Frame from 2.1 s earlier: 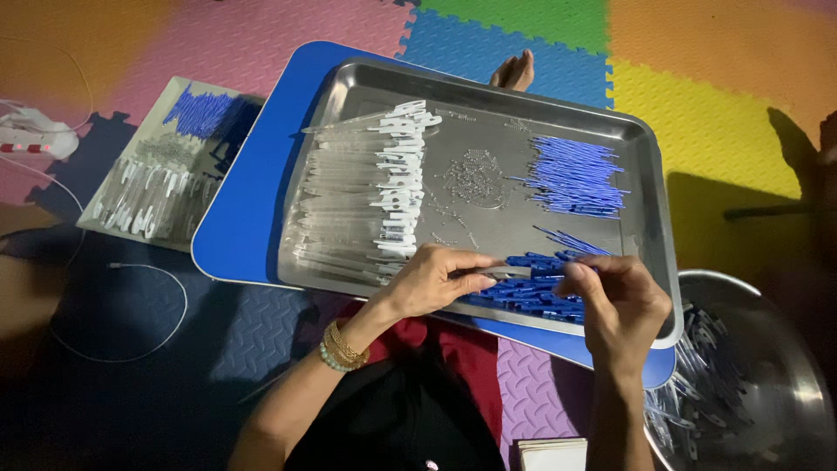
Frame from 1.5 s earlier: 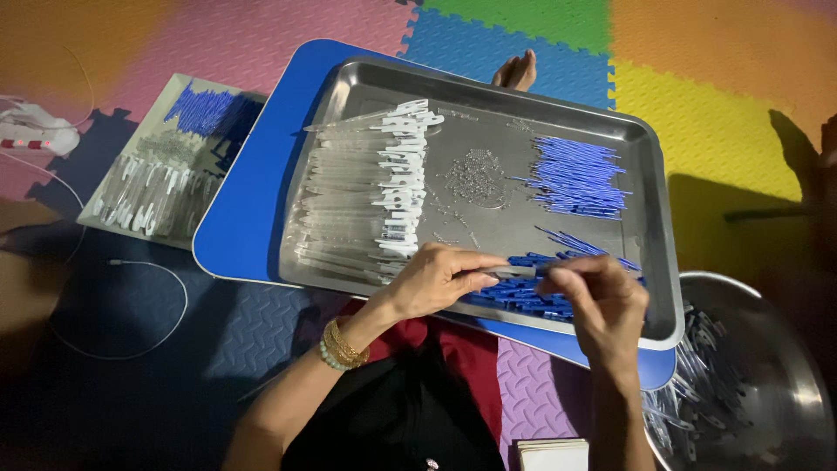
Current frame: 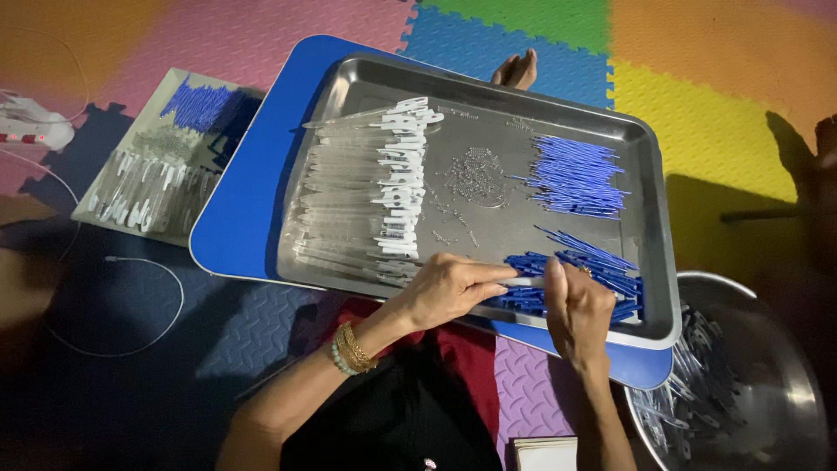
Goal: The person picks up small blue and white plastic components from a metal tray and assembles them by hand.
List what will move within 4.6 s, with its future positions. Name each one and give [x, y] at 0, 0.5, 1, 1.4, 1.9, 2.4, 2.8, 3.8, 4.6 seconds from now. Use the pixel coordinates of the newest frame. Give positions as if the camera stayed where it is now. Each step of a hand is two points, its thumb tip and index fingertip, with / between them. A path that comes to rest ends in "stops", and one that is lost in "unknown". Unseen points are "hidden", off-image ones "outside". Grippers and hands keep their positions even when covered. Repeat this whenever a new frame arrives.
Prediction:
dark blue pen plunger: hidden [544, 272] [551, 276] [557, 280] [561, 280] [582, 278] [602, 276] [571, 291] hidden
right hand: [550, 266]/[556, 295] [551, 274]/[558, 270] [544, 278]/[545, 282] [574, 275]/[564, 274] [582, 273]/[577, 272] [555, 286]/[554, 271] [627, 276]/[614, 279] [600, 277]/[600, 293] [565, 296]/[572, 290]

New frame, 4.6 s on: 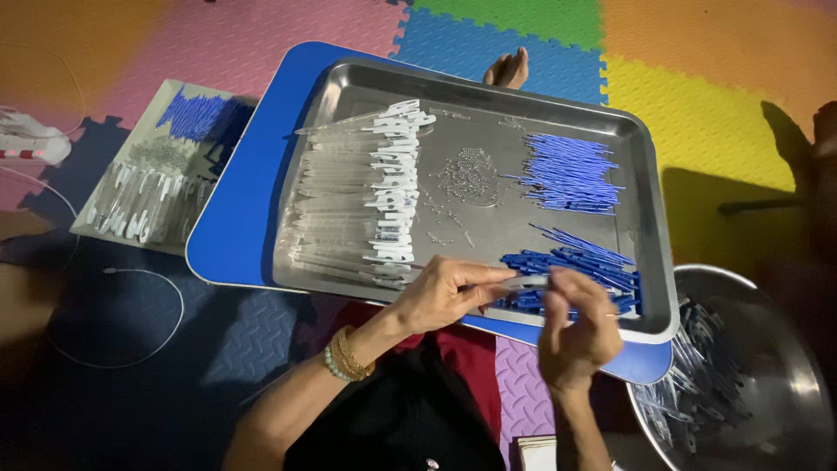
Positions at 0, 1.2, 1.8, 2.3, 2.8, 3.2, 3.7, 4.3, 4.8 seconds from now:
left hand: [503, 296]/[519, 274] [503, 301]/[518, 283] [503, 305]/[516, 285] [501, 303]/[514, 284] [505, 302]/[521, 281] [505, 296]/[519, 280] [504, 291]/[521, 288] stops
right hand: [555, 292]/[563, 285] [554, 289]/[552, 278] [557, 290]/[557, 297] [552, 286]/[554, 299] [553, 280]/[558, 293] [557, 280]/[562, 286] [563, 284]/[573, 273] [553, 290]/[554, 280] [540, 298]/[544, 280]

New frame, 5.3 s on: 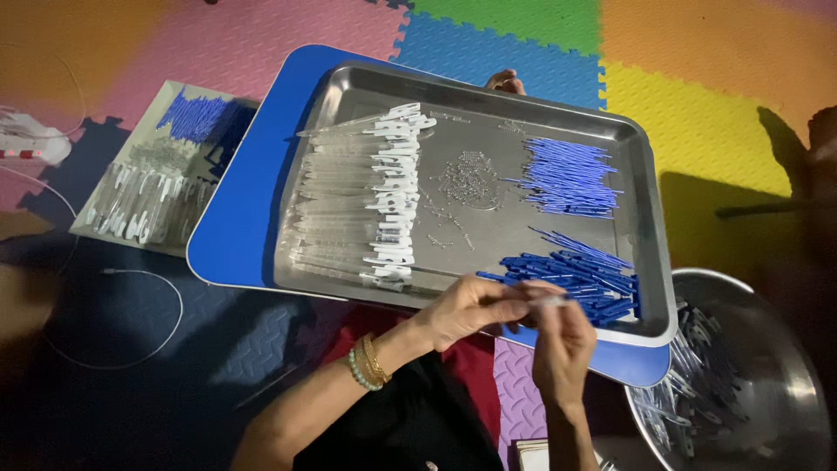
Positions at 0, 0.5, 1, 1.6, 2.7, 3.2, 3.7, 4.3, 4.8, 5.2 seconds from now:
thin blue ink refill: hidden hidden hidden [543, 239] [516, 249] [519, 252] [513, 249] [422, 230] [408, 229] [397, 222]
tiny metal spring: hidden hidden hidden hidden [499, 238] [503, 239] [502, 241] [411, 227] hidden hidden
left hand: [521, 318]/[535, 305] [461, 247]/[469, 233] [470, 231]/[465, 238] [474, 266]/[478, 262] [498, 227]/[505, 219] [497, 229]/[505, 220] [496, 240]/[497, 203] [373, 238]/[378, 228] [370, 232]/[375, 222] [384, 222]/[393, 216]
right hand: [542, 304]/[528, 293] [818, 371]/[820, 377] [704, 302]/[724, 293] [548, 246]/[553, 242] [519, 256]/[520, 251] [524, 258]/[525, 253] [515, 261]/[513, 248] [431, 240]/[427, 236] [418, 230]/[414, 233] [415, 219]/[412, 222]

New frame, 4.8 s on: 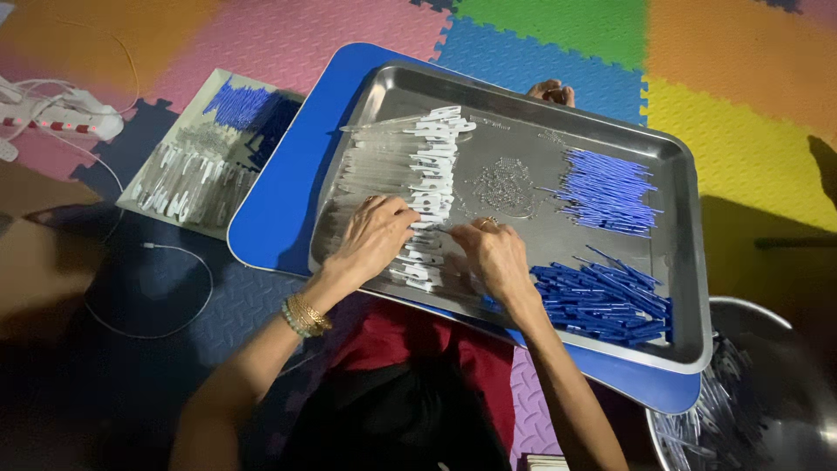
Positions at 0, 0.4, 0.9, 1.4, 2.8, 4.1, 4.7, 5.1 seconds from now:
clear pen barrel with white clip: [408, 225] [419, 225] [474, 230] [464, 237] [508, 293] [527, 339] [534, 356] [532, 351]
dark blue pen plunger: hidden hidden hidden hidden [616, 263] [596, 319] [599, 337] [590, 331]
left hand: [408, 232]/[413, 222] [426, 223]/[435, 218] [480, 214]/[492, 204] [473, 215]/[486, 203] [521, 272]/[544, 259] [534, 343]/[557, 340] [540, 359]/[575, 343] [539, 353]/[573, 334]
right hand: [457, 234]/[451, 236] [459, 223]/[455, 225] [587, 221]/[583, 218] [580, 238]/[579, 233] [619, 269]/[610, 254] [621, 317]/[604, 305] [597, 334]/[599, 323] [585, 335]/[607, 320]

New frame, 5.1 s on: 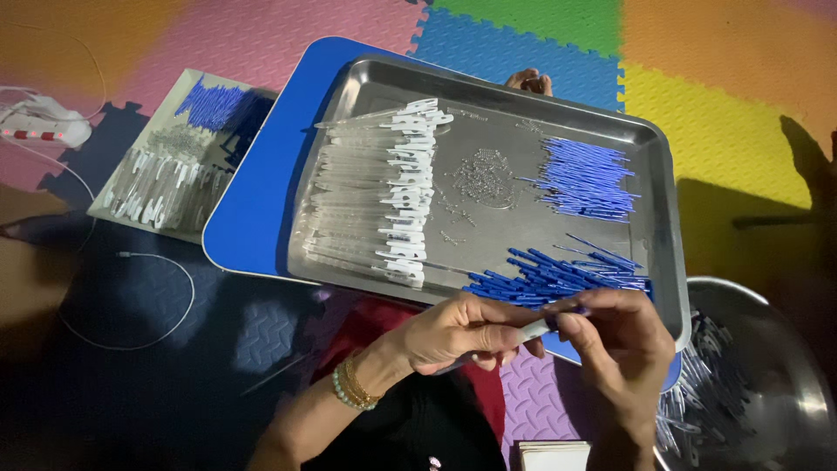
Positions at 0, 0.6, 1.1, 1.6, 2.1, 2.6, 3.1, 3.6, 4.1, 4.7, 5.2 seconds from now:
clear pen barrel with white clip: [510, 340] [513, 329] [516, 323] [517, 316] [513, 312] [514, 313] [514, 311] [519, 309] [514, 313] [497, 212] [491, 221]
dark blue pen plunger: [565, 317] [554, 307] hidden hidden hidden hidden [554, 281] [557, 286] [560, 292] [499, 189] [500, 207]
left hand: [517, 341]/[550, 320] [522, 335]/[550, 327] [525, 333]/[546, 310] [516, 333]/[545, 311] [513, 311]/[512, 347] [515, 306]/[540, 325] [515, 304]/[502, 327] [519, 311]/[517, 334] [512, 305]/[528, 333] [497, 226]/[504, 216] [489, 238]/[486, 228]
right hand: [561, 321]/[581, 305] [587, 320]/[564, 298] [556, 322]/[559, 289] [556, 315]/[549, 285] [567, 291]/[539, 278] [562, 282]/[548, 285] [570, 275]/[554, 270] [570, 285]/[550, 282] [574, 287]/[563, 295] [569, 281]/[554, 283] [546, 250]/[538, 250]

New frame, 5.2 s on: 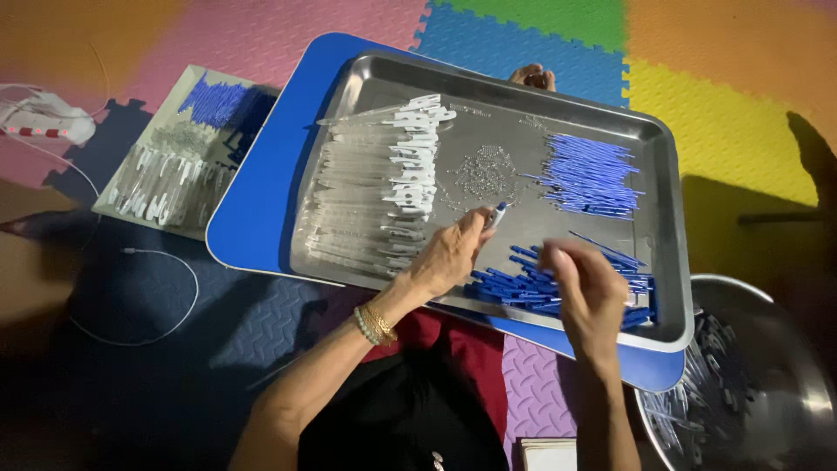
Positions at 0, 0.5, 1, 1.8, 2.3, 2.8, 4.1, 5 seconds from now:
clear pen barrel with white clip: [494, 220] [521, 240] [521, 269] [505, 279] [490, 280] [488, 285] [490, 292] [492, 294]
dark blue pen plunger: [504, 205] [563, 225] [573, 256] [595, 264] [545, 263] [541, 270] [542, 280] [536, 281]
left hand: [492, 237]/[489, 226] [512, 257]/[518, 240] [506, 281]/[522, 255] [493, 292]/[516, 266] [478, 291]/[503, 268] [476, 294]/[499, 272] [478, 299]/[502, 277] [483, 301]/[506, 280]
right hand: [549, 249]/[541, 249] [556, 206]/[564, 224] [588, 255]/[580, 242] [626, 244]/[616, 261] [581, 243]/[570, 243] [580, 245]/[572, 252] [556, 271]/[573, 271] [546, 269]/[568, 264]

